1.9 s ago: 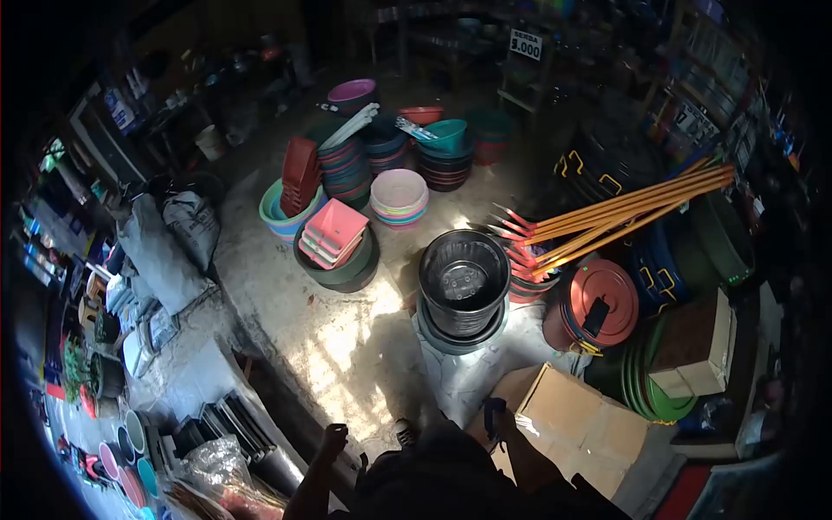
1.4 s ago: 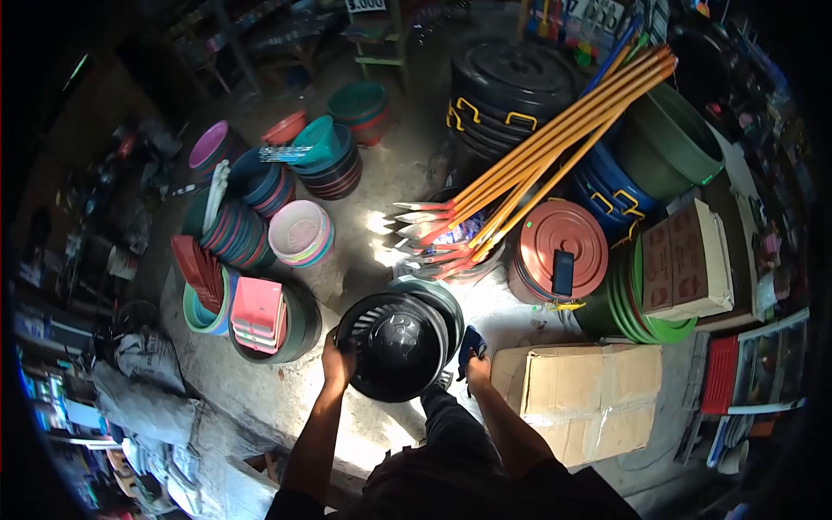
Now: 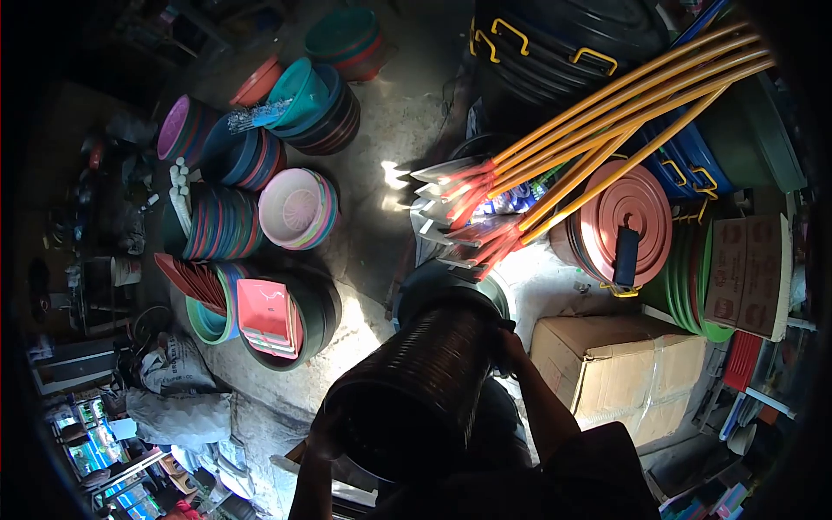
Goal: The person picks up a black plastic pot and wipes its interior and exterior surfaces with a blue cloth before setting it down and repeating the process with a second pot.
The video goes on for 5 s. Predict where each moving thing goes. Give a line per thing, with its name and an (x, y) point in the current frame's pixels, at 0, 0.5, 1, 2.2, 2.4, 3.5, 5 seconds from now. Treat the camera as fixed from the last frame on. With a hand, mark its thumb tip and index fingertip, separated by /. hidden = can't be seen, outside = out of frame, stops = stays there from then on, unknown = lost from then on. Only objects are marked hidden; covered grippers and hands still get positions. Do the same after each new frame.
blue cloth: (502, 341) (514, 363) (526, 443) outside outside outside (716, 506)
stack of black plastic pots: (416, 387) (387, 392) (417, 351) (557, 494) (578, 496) (691, 471) (736, 467)
left hand: (334, 407)/(347, 396) (253, 426)/(289, 408) unknown
right hand: (498, 327)/(490, 335) (516, 350)/(503, 352) (546, 437)/(535, 428) outside outside outside (717, 507)/(719, 503)

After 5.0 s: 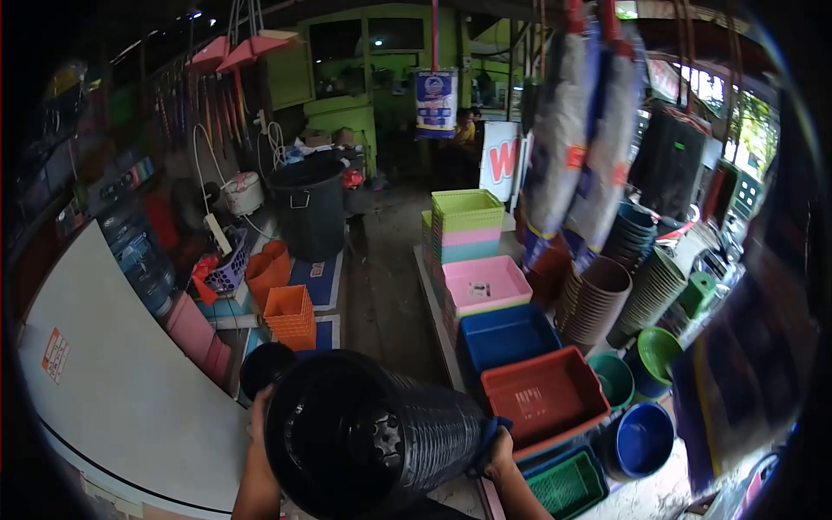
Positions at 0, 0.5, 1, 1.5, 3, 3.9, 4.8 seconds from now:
blue cloth: (490, 442) (426, 302) (352, 262) (329, 266) (376, 396) (361, 378) (371, 353)
stack of black plastic pots: (377, 435) (345, 262) (294, 208) (303, 210) (399, 370) (400, 374) (389, 313)
left hand: (265, 385)/(288, 377) (269, 278)/(283, 271) (237, 265)/(243, 263) (299, 285)/(291, 289) (415, 355)/(419, 373) (418, 358)/(425, 365) (417, 351)/(424, 355)
right hand: (495, 428)/(481, 425) (428, 292)/(417, 294) (345, 256)/(344, 268) (319, 266)/(322, 275) (373, 392)/(377, 388) (359, 379)/(360, 379) (365, 359)/(363, 361)

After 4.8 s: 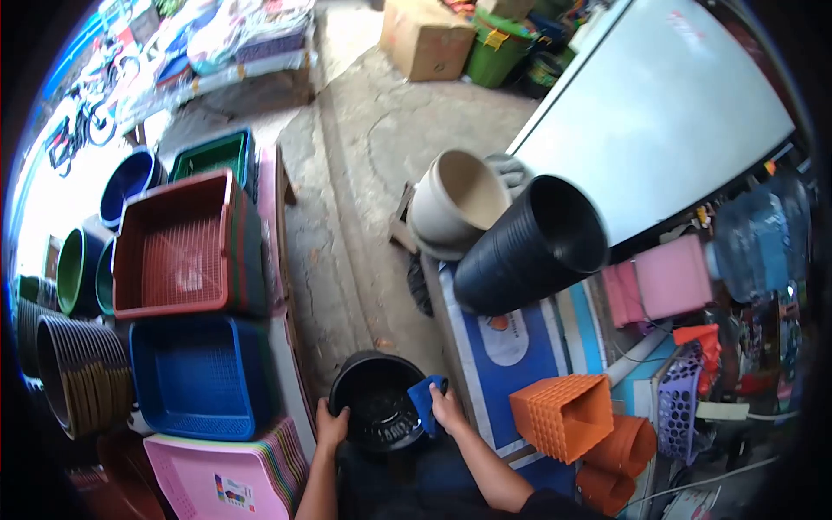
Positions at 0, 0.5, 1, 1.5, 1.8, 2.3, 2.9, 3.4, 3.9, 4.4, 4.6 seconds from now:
blue cloth: (424, 400) (513, 404) hidden hidden hidden hidden (414, 424) (435, 304) (375, 441) (458, 326) (291, 424)
black plastic pot: (380, 403) (398, 378) (463, 374) (422, 396) (433, 394) (447, 397) (405, 366) (423, 372) (370, 368) (375, 395) (409, 398)
left hand: (347, 408)/(334, 403) (342, 419)/(329, 382) (409, 449)/(367, 391) (351, 455)/(325, 408) (356, 441)/(330, 384) (375, 426)/(354, 396) (346, 404)/(324, 379) (367, 417)/(347, 386) (313, 399)/(298, 394) (320, 431)/(295, 403) (332, 446)/(308, 412)
right hand: (433, 384)/(435, 387) (533, 402)/(499, 400) (377, 337)/(379, 319) (439, 378)/(438, 367) (421, 342)/(404, 324) (384, 363)/(358, 377) (427, 457)/(405, 428) (442, 372)/(416, 315) (412, 473)/(387, 448) (487, 404)/(471, 321) (353, 471)/(272, 465)

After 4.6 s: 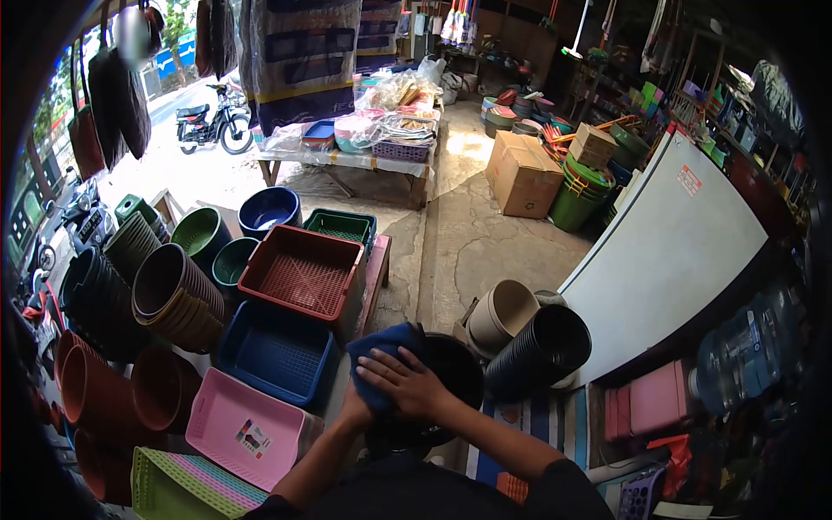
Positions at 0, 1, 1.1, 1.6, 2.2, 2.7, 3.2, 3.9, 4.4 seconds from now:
blue cloth: (380, 360) (403, 368) (419, 357) (447, 381) (435, 400) (433, 385) (453, 343) (380, 364) (474, 361)
black plastic pot: (433, 381) (414, 408) (411, 405) (397, 363) (395, 384) (433, 380) (437, 398) (393, 353) (397, 360)
left hand: (382, 395)/(383, 368) (381, 384)/(385, 368) (373, 382)/(376, 365) (359, 375)/(346, 359) (392, 434)/(389, 419) (397, 379)/(401, 380) (406, 410)/(407, 401) (336, 337)/(358, 336) (334, 351)/(359, 348)
right hand: (389, 404)/(362, 371) (422, 374)/(412, 350) (429, 373)/(425, 341) (432, 384)/(450, 378) (431, 399)/(429, 403) (432, 431)/(423, 384) (451, 355)/(444, 363) (381, 422)/(366, 368) (464, 373)/(442, 363)

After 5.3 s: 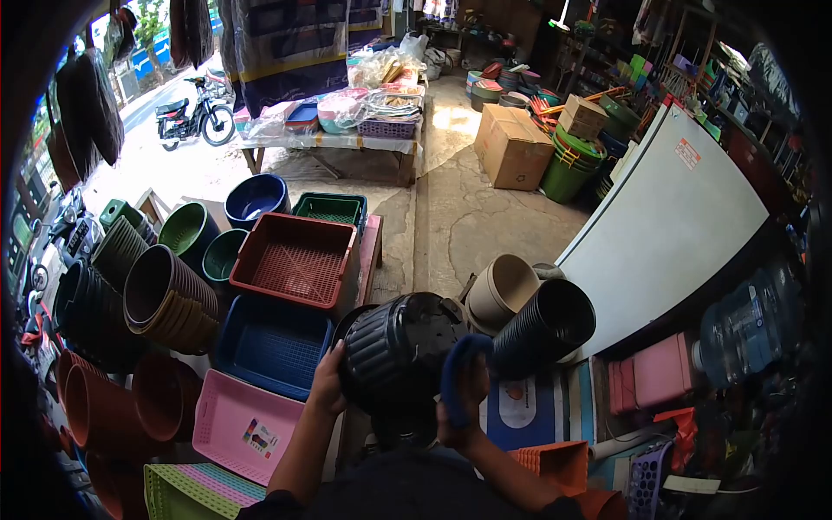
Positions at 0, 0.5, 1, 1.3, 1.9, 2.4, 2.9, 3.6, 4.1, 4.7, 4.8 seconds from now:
blue cloth: (460, 374) (449, 346) (415, 359) (457, 358) (470, 416) (467, 446) (548, 450) (574, 437) (567, 442) (525, 428) (493, 436)
black plastic pot: (397, 352) (398, 379) (400, 366) (391, 369) (421, 382) (444, 395) (538, 404) (566, 395) (561, 402) stops
left hand: (341, 340)/(361, 336) (353, 361)/(369, 357) (346, 356)/(361, 345) (338, 354)/(359, 348) (416, 410)/(416, 389) (431, 444)/(442, 434) (502, 420)/(494, 393) (544, 400)/(541, 378) (537, 406)/(538, 382) (468, 414)/(462, 406) (440, 416)/(434, 407)
right hand: (430, 407)/(444, 363) (441, 385)/(444, 339) (402, 413)/(393, 362) (451, 385)/(458, 347) (487, 397)/(492, 385) (470, 425)/(476, 427) (562, 432)/(564, 434) (572, 419)/(593, 402) (564, 428)/(569, 430) (517, 411)/(521, 404) (484, 419)/(491, 412)

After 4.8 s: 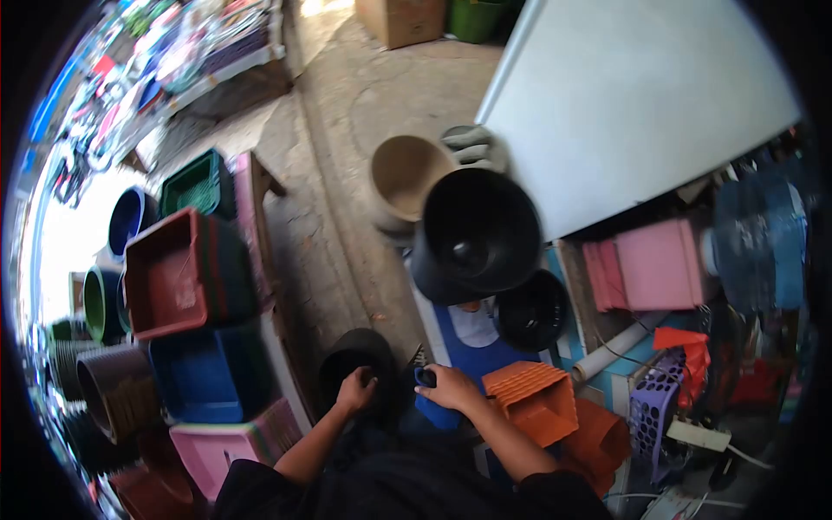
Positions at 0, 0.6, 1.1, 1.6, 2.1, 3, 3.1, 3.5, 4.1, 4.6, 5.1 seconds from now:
blue cloth: (437, 406) (388, 393) (382, 410) (335, 369) (321, 370) (295, 371) (293, 371) (294, 415) (291, 400) (364, 400) (316, 452)
black plastic pot: (358, 382) (352, 382) (345, 393) (320, 396) (318, 408) (319, 408) (308, 401) (303, 406) (316, 412) (325, 418) (306, 406)
left hand: (376, 381)/(369, 368) (326, 395)/(313, 384) (316, 397)/(310, 386) (291, 423)/(276, 402) (286, 433)/(270, 408) (294, 444)/(272, 410) (284, 437)/(263, 410) (280, 437)/(260, 419) (273, 434)/(274, 423) (290, 437)/(279, 417) (274, 422)/(261, 406)
right hand: (418, 390)/(428, 371) (380, 381)/(394, 369) (369, 395)/(387, 387) (326, 383)/(337, 365) (352, 414)/(353, 407) (304, 365)/(295, 366) (291, 366)/(279, 366) (325, 419)/(280, 397) (279, 402)/(270, 406) (376, 403)/(377, 391) (331, 482)/(312, 443)

